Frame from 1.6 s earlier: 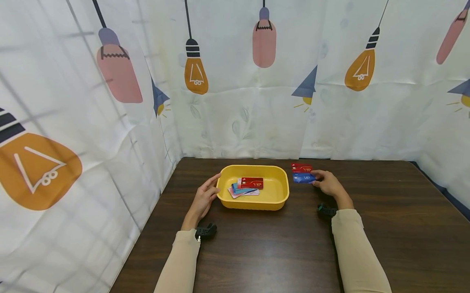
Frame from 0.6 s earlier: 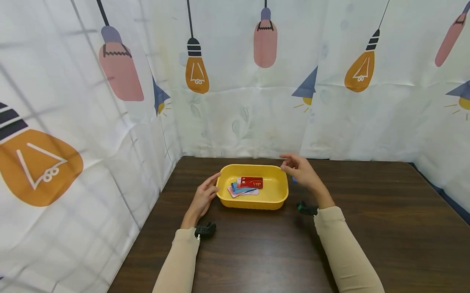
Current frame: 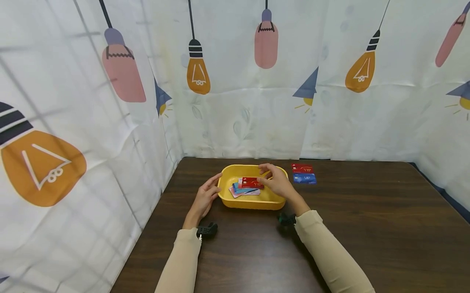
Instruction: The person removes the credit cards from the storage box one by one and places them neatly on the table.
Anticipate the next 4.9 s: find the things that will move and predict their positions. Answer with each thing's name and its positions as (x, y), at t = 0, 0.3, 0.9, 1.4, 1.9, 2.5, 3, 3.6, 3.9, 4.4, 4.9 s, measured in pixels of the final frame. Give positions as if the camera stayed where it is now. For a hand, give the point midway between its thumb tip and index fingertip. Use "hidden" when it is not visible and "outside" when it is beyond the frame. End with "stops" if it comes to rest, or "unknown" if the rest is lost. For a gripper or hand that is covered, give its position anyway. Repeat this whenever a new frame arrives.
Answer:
right hand: (252, 175) (250, 177) (250, 183) (250, 187) (249, 189) (250, 189) (249, 189) (248, 187) (248, 184) (249, 177) (248, 174)

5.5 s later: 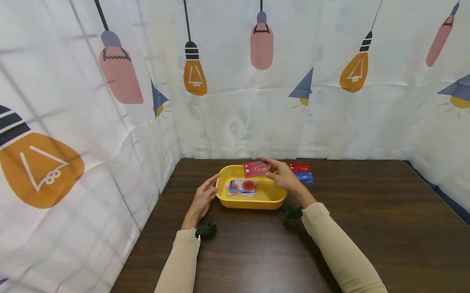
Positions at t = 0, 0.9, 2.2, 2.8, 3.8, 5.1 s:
red VIP card: (256, 168) (282, 171) (315, 175) (322, 173) (326, 174) (322, 170)
right hand: (256, 167) (284, 169) (317, 173) (324, 172) (329, 173) (325, 170)

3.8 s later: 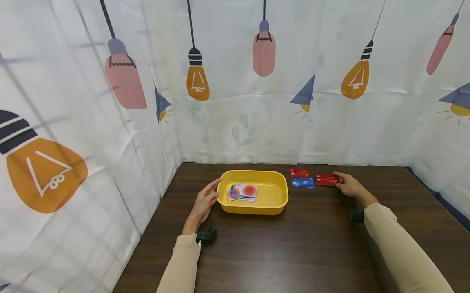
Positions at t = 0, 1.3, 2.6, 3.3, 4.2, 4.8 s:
right hand: (330, 179) (326, 175) (323, 174) (323, 173) (321, 162) (270, 173)

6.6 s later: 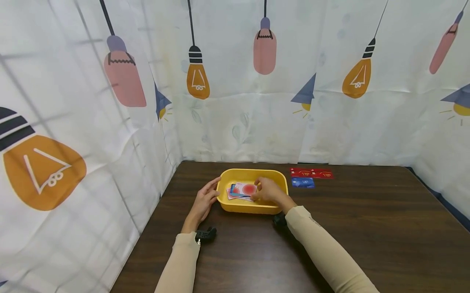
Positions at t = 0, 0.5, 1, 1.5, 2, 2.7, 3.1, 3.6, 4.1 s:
white card with pink-red spots: (244, 189) (244, 188) (245, 187) (248, 183) (246, 180) (247, 177) (247, 174) (259, 169) (272, 166)
right hand: (245, 193) (246, 193) (245, 190) (247, 183) (246, 180) (246, 176) (247, 173) (260, 168) (274, 165)

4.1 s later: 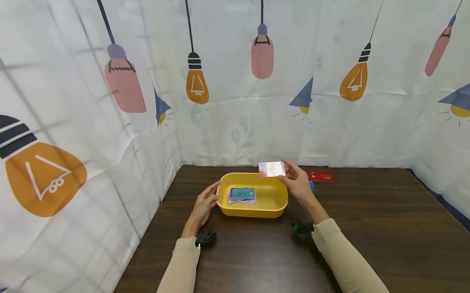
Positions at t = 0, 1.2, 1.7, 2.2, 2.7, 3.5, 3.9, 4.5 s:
white card with pink-red spots: (272, 169) (307, 166) (320, 169) (322, 174) (325, 182) (328, 187) stops
right hand: (273, 168) (310, 166) (322, 169) (324, 173) (328, 181) (331, 186) stops

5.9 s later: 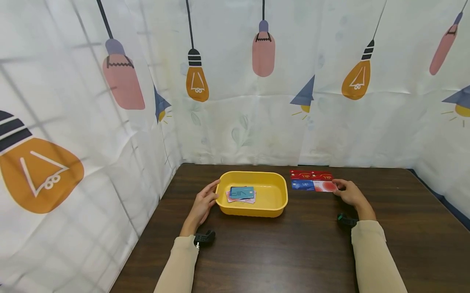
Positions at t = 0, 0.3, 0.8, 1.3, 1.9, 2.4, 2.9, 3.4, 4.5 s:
right hand: (330, 188) (329, 188) (329, 188) (331, 180) (306, 168) (282, 170) (265, 176) (250, 187) (242, 191)

